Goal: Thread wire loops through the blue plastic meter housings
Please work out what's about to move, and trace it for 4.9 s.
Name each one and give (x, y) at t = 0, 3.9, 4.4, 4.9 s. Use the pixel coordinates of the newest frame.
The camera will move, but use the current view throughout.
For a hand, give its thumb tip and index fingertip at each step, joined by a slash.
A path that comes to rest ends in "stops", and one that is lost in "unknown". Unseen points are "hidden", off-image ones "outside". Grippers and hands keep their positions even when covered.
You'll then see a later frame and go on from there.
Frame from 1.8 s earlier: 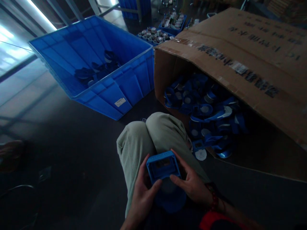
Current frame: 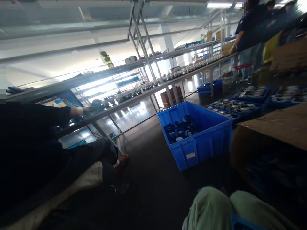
tangled bunch of white wire loops: hidden (228, 171) (221, 168) (214, 171)

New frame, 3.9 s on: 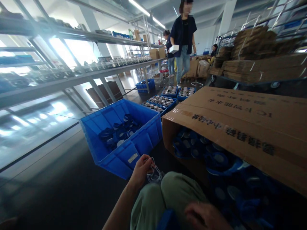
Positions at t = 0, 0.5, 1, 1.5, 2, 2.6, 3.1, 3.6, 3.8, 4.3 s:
tangled bunch of white wire loops: (154, 172) (150, 169) (149, 169) (150, 171) (150, 171) (150, 176) stops
thin white wire loop: hidden hidden hidden hidden hidden (143, 175) (147, 184) (138, 183) (141, 177) (140, 171)
left hand: (153, 158)/(150, 161) (143, 155)/(142, 158) (146, 162)/(145, 162) (152, 166)/(156, 166) (150, 169)/(152, 170) (136, 178)/(137, 178) (135, 188)/(134, 188) (136, 183)/(134, 184) (140, 176)/(140, 177) (143, 171)/(141, 170)
right hand: (180, 196)/(177, 198) (155, 158)/(157, 161) (157, 157)/(158, 160) (154, 163)/(153, 166) (153, 169)/(153, 169) (161, 165)/(162, 170) (163, 168)/(164, 170) (164, 169)/(166, 171) (155, 176)/(153, 171) (145, 167)/(142, 166)

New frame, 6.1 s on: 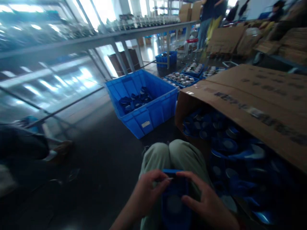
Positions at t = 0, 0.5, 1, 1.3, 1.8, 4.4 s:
blue plastic meter housing: (175, 197) (178, 197) (181, 198) (181, 198) (181, 198) (188, 221)
thin white wire loop: (166, 180) (175, 197) (185, 215) (183, 193) (181, 179) (184, 203)

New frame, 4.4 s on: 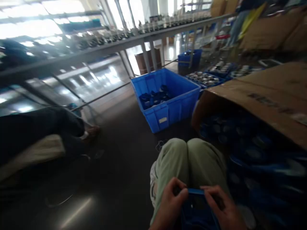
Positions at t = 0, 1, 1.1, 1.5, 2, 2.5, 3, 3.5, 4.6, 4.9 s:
blue plastic meter housing: (198, 210) (199, 218) (199, 218) (200, 219) (201, 219) (202, 221) (201, 223) (199, 223) (199, 228) (198, 228)
thin white wire loop: (195, 192) (205, 199) (207, 201) (206, 207) (205, 197) (204, 195) (200, 196) hidden hidden hidden
left hand: (187, 190)/(185, 191) (199, 190)/(197, 191) (200, 194)/(202, 188) (201, 192)/(202, 190) (200, 192)/(203, 189) (202, 191)/(203, 190) (200, 192)/(200, 196) (181, 187)/(185, 188) (185, 205)/(181, 186) (186, 209)/(180, 187)
right hand: (207, 195)/(205, 196) (211, 191)/(200, 189) (212, 190)/(201, 188) (209, 192)/(200, 188) (207, 192)/(200, 188) (206, 192)/(201, 191) (204, 192)/(203, 194) (205, 191)/(207, 197) (212, 207)/(207, 190) (212, 216)/(205, 192)

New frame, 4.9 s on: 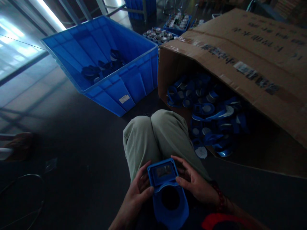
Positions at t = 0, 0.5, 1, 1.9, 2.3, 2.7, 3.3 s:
left hand: (154, 185)/(150, 164) (165, 185)/(150, 159) (166, 184)/(148, 160) (169, 182)/(148, 159) (163, 185)/(149, 162) (160, 188)/(150, 164) (157, 190)/(153, 168)
right hand: (177, 179)/(172, 158) (175, 191)/(171, 158) (172, 189)/(169, 158) (171, 189)/(170, 159) (170, 186)/(170, 158) (172, 185)/(172, 158) (175, 184)/(174, 158)

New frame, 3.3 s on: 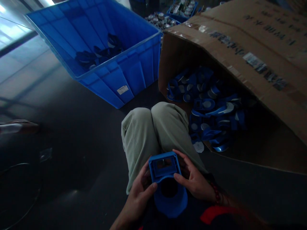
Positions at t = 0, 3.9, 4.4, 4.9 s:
blue plastic meter housing: hidden (184, 97) (175, 113) (156, 148)
thin white wire loop: hidden (131, 117) (109, 103) (135, 128)
left hand: (155, 182)/(151, 160) (130, 115)/(129, 115) (109, 94)/(110, 99) (127, 123)/(131, 121)
right hand: (174, 176)/(173, 151) (178, 99)/(179, 100) unknown

